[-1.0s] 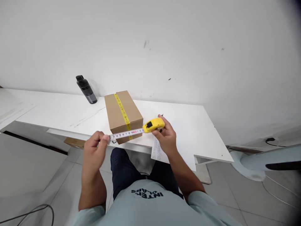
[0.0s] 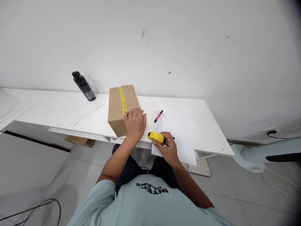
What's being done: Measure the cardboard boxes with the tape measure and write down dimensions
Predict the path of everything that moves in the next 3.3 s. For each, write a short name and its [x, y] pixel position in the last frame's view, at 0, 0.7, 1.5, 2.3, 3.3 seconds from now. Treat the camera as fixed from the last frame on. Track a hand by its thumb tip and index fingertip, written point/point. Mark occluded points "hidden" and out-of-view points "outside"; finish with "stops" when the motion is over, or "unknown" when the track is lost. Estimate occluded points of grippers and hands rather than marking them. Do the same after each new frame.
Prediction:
cardboard box with yellow tape: [122, 108] [128, 117] stops
yellow tape measure: [156, 137] [163, 136] [178, 119] [167, 111] [163, 123]
left hand: [144, 115]/[143, 112] [112, 138]/[116, 136] [99, 130]/[98, 128] [95, 130]/[97, 126] [117, 139]/[117, 138]
right hand: [153, 141]/[158, 136] [162, 140]/[165, 133] [177, 123]/[183, 113] [167, 115]/[171, 105] [164, 127]/[168, 113]

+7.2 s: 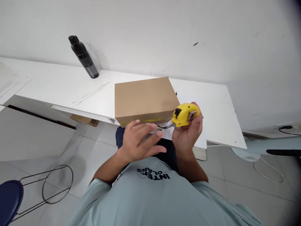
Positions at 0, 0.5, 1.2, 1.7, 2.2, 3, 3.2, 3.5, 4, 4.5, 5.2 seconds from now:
yellow tape measure: [186, 115] [165, 122] [159, 125] [165, 122] [169, 130] [151, 112] [145, 117] [139, 138] [146, 149] [149, 154] [205, 153]
left hand: [163, 150]/[160, 134] [150, 135]/[158, 130] [133, 79]/[135, 79] [144, 83]/[140, 84] [144, 83]/[140, 86] [126, 57]/[117, 68] [131, 98]/[121, 104] [135, 131]/[131, 136] [148, 142]/[147, 145] [150, 149]/[151, 145] [202, 160]/[208, 152]
right hand: [203, 116]/[192, 105] [165, 128]/[170, 113] [156, 133]/[175, 123] [156, 129]/[171, 124] [158, 136]/[173, 130] [146, 115]/[150, 112] [141, 119]/[143, 112] [141, 140]/[138, 133] [150, 149]/[144, 141] [167, 159]/[162, 154] [171, 92]/[174, 85]

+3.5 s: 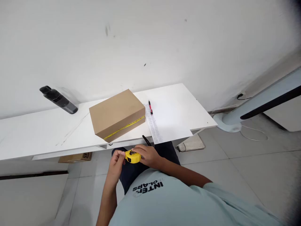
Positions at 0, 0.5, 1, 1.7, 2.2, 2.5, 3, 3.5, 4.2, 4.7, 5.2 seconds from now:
yellow tape measure: [133, 156] [145, 164] [149, 168] [191, 146] [181, 136] [182, 136] stops
red and black pen: [150, 107] [150, 107] [150, 107] [150, 105] [153, 106] [164, 95] [162, 98] stops
left hand: [126, 151]/[124, 157] [144, 156]/[146, 159] [149, 162]/[149, 158] [192, 154]/[194, 144] [185, 145]/[184, 138] [186, 144]/[185, 137] [187, 144]/[186, 137] stops
right hand: [136, 158]/[131, 151] [149, 162]/[141, 157] [168, 166]/[163, 163] [147, 104]/[147, 97] [152, 104]/[150, 100] [156, 93]/[157, 96] [152, 98]/[156, 103] [152, 100]/[156, 104] [153, 100]/[157, 103] stops

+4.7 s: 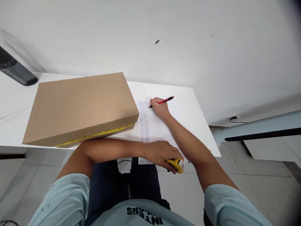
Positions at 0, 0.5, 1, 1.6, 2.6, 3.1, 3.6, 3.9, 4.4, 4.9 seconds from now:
yellow tape measure: [176, 164] [176, 165] [177, 165] [176, 165] [103, 218] [119, 177] [137, 180] [136, 172] [126, 186] [199, 159]
red and black pen: [163, 102] [163, 101] [163, 101] [164, 104] [160, 106] [157, 107] stops
left hand: [177, 177]/[181, 165] [178, 176]/[181, 165] [179, 178]/[181, 166] [177, 179]/[180, 166] [98, 225]/[114, 201] [101, 194]/[117, 164] [126, 186]/[118, 191] [84, 180]/[82, 193] [108, 191]/[108, 207] outside

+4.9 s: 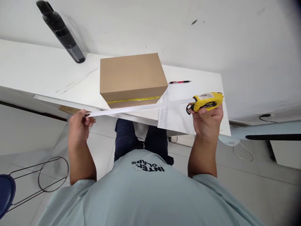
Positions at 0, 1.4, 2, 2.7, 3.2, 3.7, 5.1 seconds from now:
yellow tape measure: [207, 102] [203, 96] [179, 106] [171, 89] [171, 86] [171, 88] [111, 115]
left hand: [88, 109]/[85, 120] [92, 105]/[93, 106] [108, 105]/[107, 98] [94, 91]/[92, 87] [95, 90]/[93, 86] [95, 90]/[93, 87] [98, 93]/[95, 91]
right hand: [197, 109]/[205, 99] [216, 89]/[200, 87] [186, 113]/[189, 102] [189, 75]/[187, 73] [187, 76]/[186, 75] [175, 93]/[174, 82] [123, 123]/[121, 110]

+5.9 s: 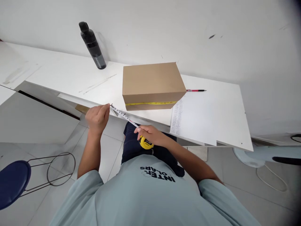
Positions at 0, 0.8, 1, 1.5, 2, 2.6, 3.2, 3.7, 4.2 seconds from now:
yellow tape measure: [147, 143] [158, 149] [158, 146] [173, 136] [179, 126] [169, 126] [221, 73] [200, 74] [196, 76]
left hand: [109, 107]/[108, 105] [146, 127]/[148, 130] [134, 120]/[136, 122] [127, 116]/[120, 112] [128, 118]/[129, 118] [144, 140]/[140, 143] [113, 92]/[113, 91] [117, 87]/[117, 87] [118, 88]/[120, 86]
right hand: [135, 129]/[135, 134] [145, 137]/[144, 143] [152, 136]/[149, 141] [169, 140]/[174, 132] [175, 130]/[180, 123] [166, 129]/[171, 122] [215, 77]/[215, 72] [198, 76]/[198, 70] [193, 78]/[193, 74]

